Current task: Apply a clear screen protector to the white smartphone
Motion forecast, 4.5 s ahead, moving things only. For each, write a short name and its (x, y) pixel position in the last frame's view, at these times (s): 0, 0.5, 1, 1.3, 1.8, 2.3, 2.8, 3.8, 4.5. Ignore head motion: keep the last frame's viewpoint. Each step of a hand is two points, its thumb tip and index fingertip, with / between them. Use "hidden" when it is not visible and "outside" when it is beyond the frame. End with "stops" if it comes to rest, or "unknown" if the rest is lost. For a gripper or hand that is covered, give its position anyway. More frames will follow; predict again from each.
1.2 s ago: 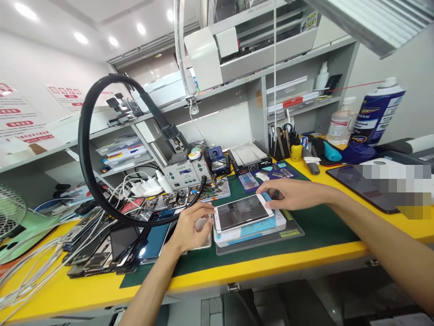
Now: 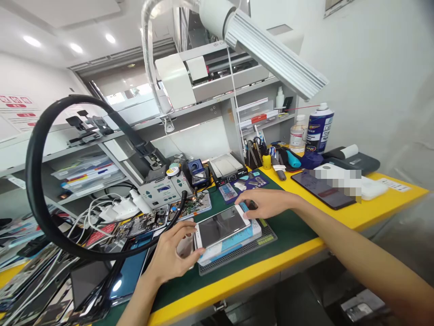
small white wipe: hidden hidden hidden hidden hidden hidden (238, 191) (236, 205) (240, 210)
left hand: (200, 247)/(198, 233) (202, 246)/(205, 229) (213, 243)/(216, 227) stops
right hand: (244, 218)/(236, 205) (245, 220)/(236, 205) (243, 185)/(243, 184) (245, 180)/(247, 178) (272, 163)/(276, 158) (271, 168)/(276, 163) (234, 187)/(235, 188) (233, 203)/(233, 206) (237, 213)/(239, 214)

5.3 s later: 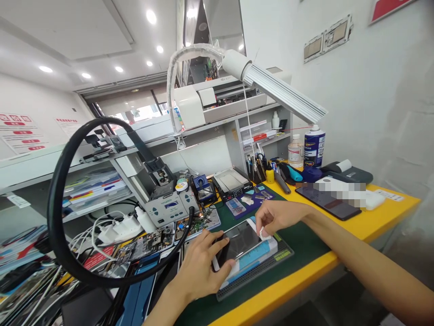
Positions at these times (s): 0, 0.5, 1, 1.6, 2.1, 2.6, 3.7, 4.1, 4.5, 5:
small white wipe: (263, 233) (262, 235) (256, 240) (226, 255) (253, 243) (260, 230) (238, 223) (219, 233) hidden hidden
right hand: (262, 238)/(259, 238) (261, 241)/(260, 239) (255, 240)/(261, 246) (232, 255)/(230, 265) (264, 245)/(249, 247) (266, 228)/(258, 235) (241, 219)/(237, 223) (222, 231)/(221, 238) (216, 237)/(218, 247) (216, 239)/(218, 249)

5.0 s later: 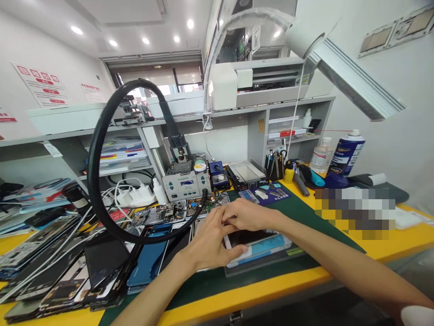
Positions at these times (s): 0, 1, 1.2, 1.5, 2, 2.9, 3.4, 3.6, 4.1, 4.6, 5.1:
small white wipe: hidden (243, 218) (260, 213) (265, 214) (285, 235) hidden hidden hidden hidden hidden hidden
right hand: (231, 222)/(233, 232) (251, 214)/(240, 220) (268, 209)/(257, 214) (275, 211)/(262, 214) (293, 241)/(277, 244) (295, 186)/(298, 181) unknown

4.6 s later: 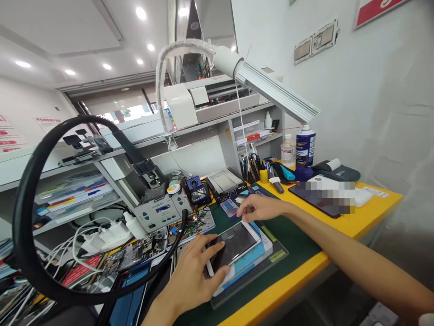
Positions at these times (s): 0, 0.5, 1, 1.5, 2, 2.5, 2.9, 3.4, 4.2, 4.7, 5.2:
clear screen protector: (233, 244) (231, 245) (230, 244) (226, 233) (220, 222) (217, 217) (219, 212) (221, 167) (222, 184) (223, 187) (222, 188)
left hand: (225, 267)/(225, 245) (224, 267)/(225, 244) (224, 265)/(225, 243) (220, 255)/(220, 238) (212, 242)/(206, 227) (212, 244)/(204, 225) (209, 241)/(196, 219) (205, 240)/(200, 223) (205, 240)/(202, 227) stops
right hand: (242, 221)/(238, 221) (243, 223)/(235, 220) (244, 217)/(233, 212) (244, 212)/(233, 205) (237, 208)/(231, 204) (238, 203)/(234, 201) (241, 195)/(237, 192) (236, 178)/(237, 181) (234, 178)/(233, 180) stops

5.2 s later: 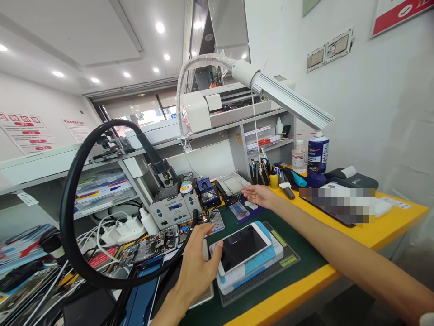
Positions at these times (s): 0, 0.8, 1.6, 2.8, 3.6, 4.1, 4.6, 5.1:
clear screen protector: (231, 190) (232, 190) (232, 190) (240, 177) (246, 170) (248, 167) (249, 165) (245, 168)
right hand: (245, 183)/(242, 186) (244, 185)/(242, 188) (243, 188)/(243, 190) (249, 185)/(252, 181) (254, 179)/(257, 176) (257, 173)/(260, 171) (258, 168)/(260, 169) (255, 167)/(252, 173)

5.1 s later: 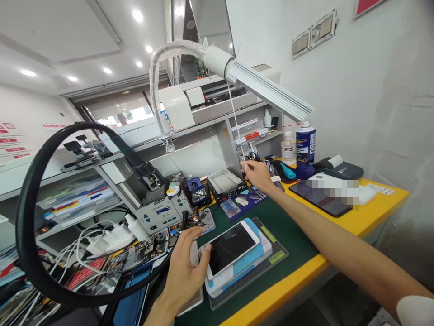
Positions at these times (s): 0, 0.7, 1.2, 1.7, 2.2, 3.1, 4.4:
clear screen protector: (232, 165) (198, 213) (183, 220) (196, 227) (193, 223) (196, 220) (195, 224)
left hand: (207, 244)/(206, 231) (178, 228)/(185, 213) (181, 228)/(186, 218) (192, 233)/(196, 226) (200, 236)/(205, 246) (207, 242)/(205, 245) (209, 242)/(205, 246)
right hand: (242, 163)/(240, 169) (216, 223)/(207, 227) (209, 249)/(205, 252) (203, 220)/(209, 225) (200, 222)/(211, 231) (206, 235)/(212, 244) (207, 240)/(211, 243)

